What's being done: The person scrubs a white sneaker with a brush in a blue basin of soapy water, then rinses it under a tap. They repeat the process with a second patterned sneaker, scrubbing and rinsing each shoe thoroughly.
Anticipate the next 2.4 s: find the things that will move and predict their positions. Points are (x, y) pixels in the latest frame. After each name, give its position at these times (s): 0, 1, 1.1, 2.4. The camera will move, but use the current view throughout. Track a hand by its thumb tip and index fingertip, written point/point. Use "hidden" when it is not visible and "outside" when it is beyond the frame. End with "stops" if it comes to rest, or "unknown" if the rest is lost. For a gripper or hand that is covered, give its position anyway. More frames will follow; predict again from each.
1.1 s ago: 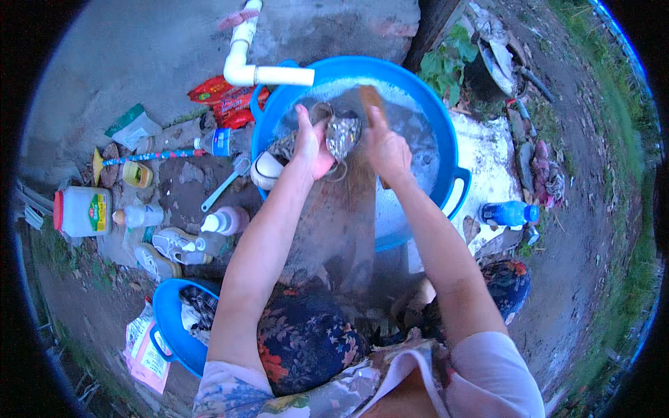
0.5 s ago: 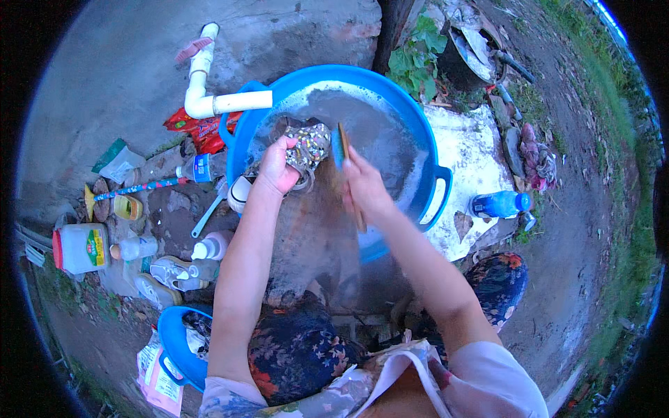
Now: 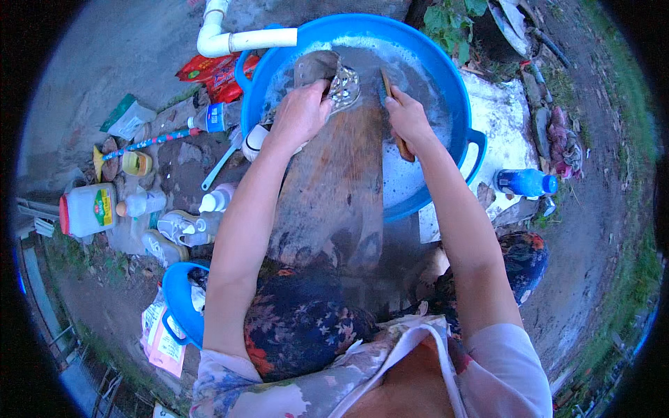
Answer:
patterned high-top sneaker: (305, 104) (310, 119) (318, 114) (348, 122)
wooden scrub brush: (394, 113) (368, 105) (389, 97) (408, 85)
left hand: (336, 102)/(328, 90) (294, 68)/(311, 76) (307, 66)/(322, 74) (365, 103)/(360, 101)
right hand: (389, 101)/(396, 88) (362, 123)/(369, 88) (380, 115)/(390, 88) (399, 89)/(409, 71)

